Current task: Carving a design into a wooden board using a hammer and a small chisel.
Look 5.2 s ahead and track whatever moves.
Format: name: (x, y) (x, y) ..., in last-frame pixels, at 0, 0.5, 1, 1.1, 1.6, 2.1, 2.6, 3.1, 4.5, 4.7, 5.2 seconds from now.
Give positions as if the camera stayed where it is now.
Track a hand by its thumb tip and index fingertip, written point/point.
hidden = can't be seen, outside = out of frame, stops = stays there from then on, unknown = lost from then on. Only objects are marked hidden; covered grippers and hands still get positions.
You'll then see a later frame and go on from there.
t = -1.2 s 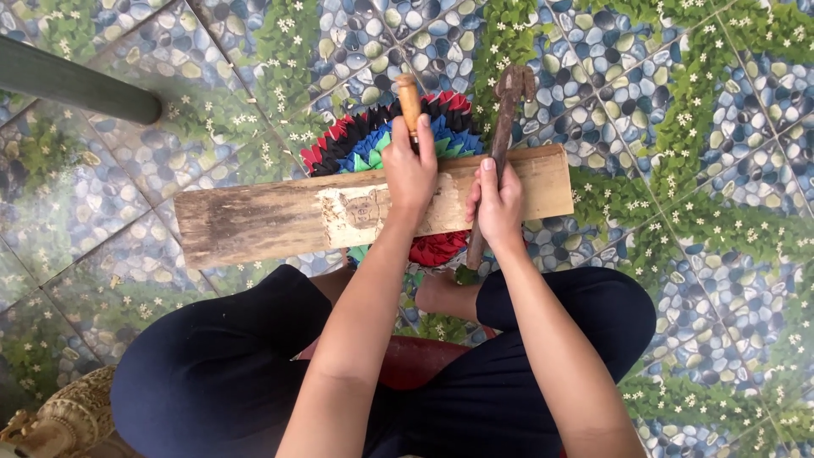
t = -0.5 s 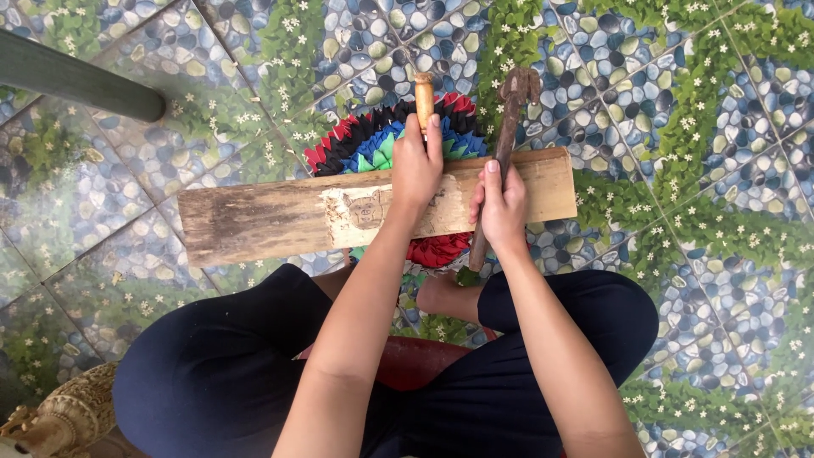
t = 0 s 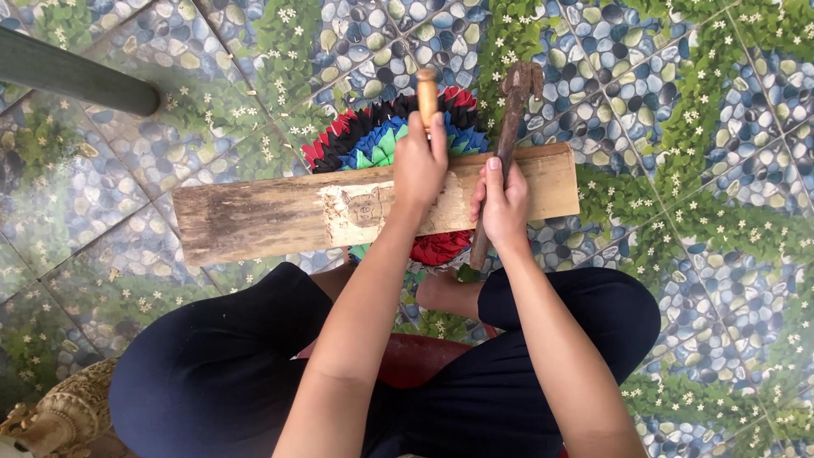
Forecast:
small chisel with wooden handle: (429, 108) (411, 112) (431, 110) (438, 114) (421, 108) (440, 113) (427, 107) (429, 106) (435, 105) (448, 112) (441, 107)
left hand: (445, 118)/(439, 133) (423, 122)/(422, 134) (454, 123)/(443, 138) (455, 125)/(444, 140) (441, 117)/(434, 131) (455, 123)/(445, 137) (440, 118)/(432, 133) (443, 114)/(436, 133) (451, 113)/(440, 135) (473, 132)/(447, 125) (461, 127)/(443, 106)

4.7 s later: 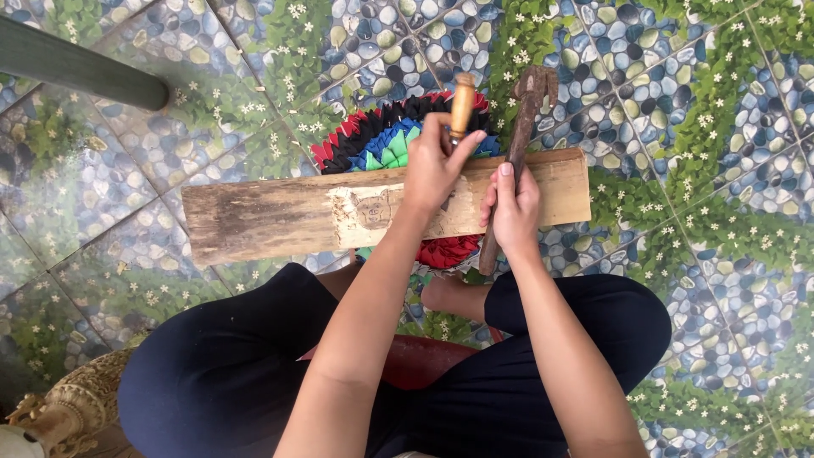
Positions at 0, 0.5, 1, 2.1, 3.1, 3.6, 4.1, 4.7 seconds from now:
small chisel with wooden handle: (460, 116) (453, 111) (448, 110) (457, 113) (492, 123) (434, 89) (428, 71) (361, 120)
rusty claw hammer: (518, 148) (518, 148) (518, 148) (518, 148) (517, 147) (519, 144) (511, 151) (469, 169)
left hand: (485, 137)/(459, 129) (473, 132)/(455, 110) (463, 121)/(451, 124) (480, 128)/(460, 133) (503, 140)/(487, 136) (431, 98)/(459, 97) (448, 67)/(440, 92) (368, 118)/(371, 139)
right hand: (508, 166)/(493, 180) (508, 165)/(494, 180) (507, 164)/(493, 180) (507, 164)/(493, 180) (507, 166)/(493, 180) (509, 163)/(494, 180) (471, 172)/(493, 180) (433, 221)/(485, 194)

